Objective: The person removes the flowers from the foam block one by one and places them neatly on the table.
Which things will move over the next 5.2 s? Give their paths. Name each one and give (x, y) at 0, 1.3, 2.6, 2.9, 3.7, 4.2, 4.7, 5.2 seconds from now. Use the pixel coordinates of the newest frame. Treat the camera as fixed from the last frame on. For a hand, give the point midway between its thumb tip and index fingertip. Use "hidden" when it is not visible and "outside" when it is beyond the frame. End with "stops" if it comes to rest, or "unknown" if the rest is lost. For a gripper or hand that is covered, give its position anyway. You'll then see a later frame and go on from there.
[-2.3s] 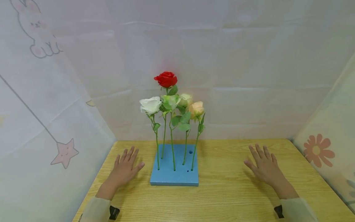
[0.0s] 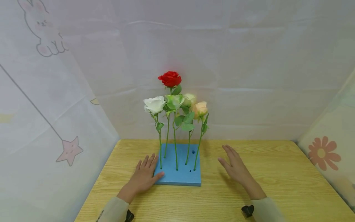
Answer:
right hand: (216, 152) (202, 144) (193, 145) (192, 145) (190, 147) (190, 148) (191, 147) (193, 143)

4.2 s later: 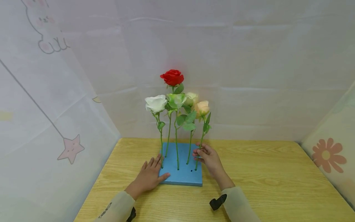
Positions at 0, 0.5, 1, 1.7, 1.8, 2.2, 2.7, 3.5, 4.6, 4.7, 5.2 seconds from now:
peach rose: (204, 131) (205, 130) (209, 127) (218, 127) (220, 128) (226, 130) (234, 134) (245, 141) (267, 154) (269, 156) (278, 160)
right hand: (192, 147) (193, 146) (195, 143) (205, 141) (206, 141) (213, 143) (222, 146) (235, 152) (259, 161) (262, 162) (272, 165)

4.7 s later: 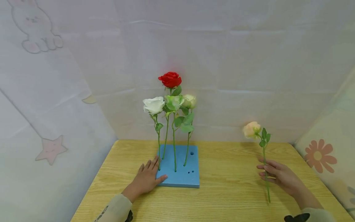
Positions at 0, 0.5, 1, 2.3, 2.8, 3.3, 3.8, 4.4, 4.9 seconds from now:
peach rose: (265, 157) (273, 161) (277, 164) (278, 167) stops
right hand: (258, 163) (267, 166) (270, 168) (274, 172) (274, 172) (276, 173) (278, 173) (276, 169) (261, 165)

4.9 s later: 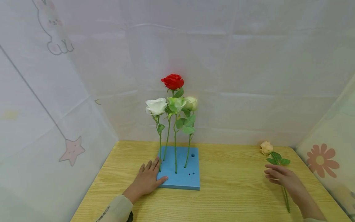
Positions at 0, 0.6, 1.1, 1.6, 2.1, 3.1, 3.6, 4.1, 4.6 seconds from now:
right hand: (262, 168) (246, 166) (235, 165) (224, 163) (215, 160) (204, 158) (198, 155) (191, 153) (185, 152)

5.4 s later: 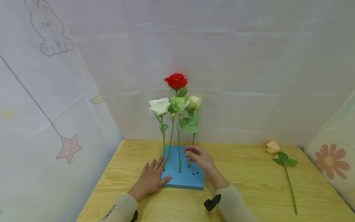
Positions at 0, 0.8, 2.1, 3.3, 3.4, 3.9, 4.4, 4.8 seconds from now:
green rose: (179, 130) (179, 130) (179, 128) (186, 126) (188, 126) (202, 128) (214, 132) (221, 136)
right hand: (181, 150) (175, 149) (171, 149) (177, 147) (179, 148) (192, 149) (204, 151) (212, 153)

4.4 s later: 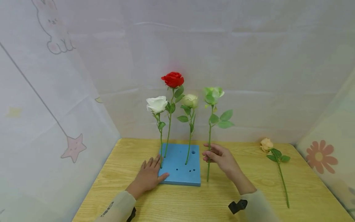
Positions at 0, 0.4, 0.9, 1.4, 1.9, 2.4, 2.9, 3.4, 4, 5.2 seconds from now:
green rose: (210, 129) (217, 133) (226, 138) (234, 143) (243, 151) (249, 156) (255, 161) (259, 165) (262, 170) (264, 172)
right hand: (200, 148) (208, 150) (217, 153) (226, 156) (236, 162) (242, 165) (250, 168) (253, 172) (255, 175) (262, 178)

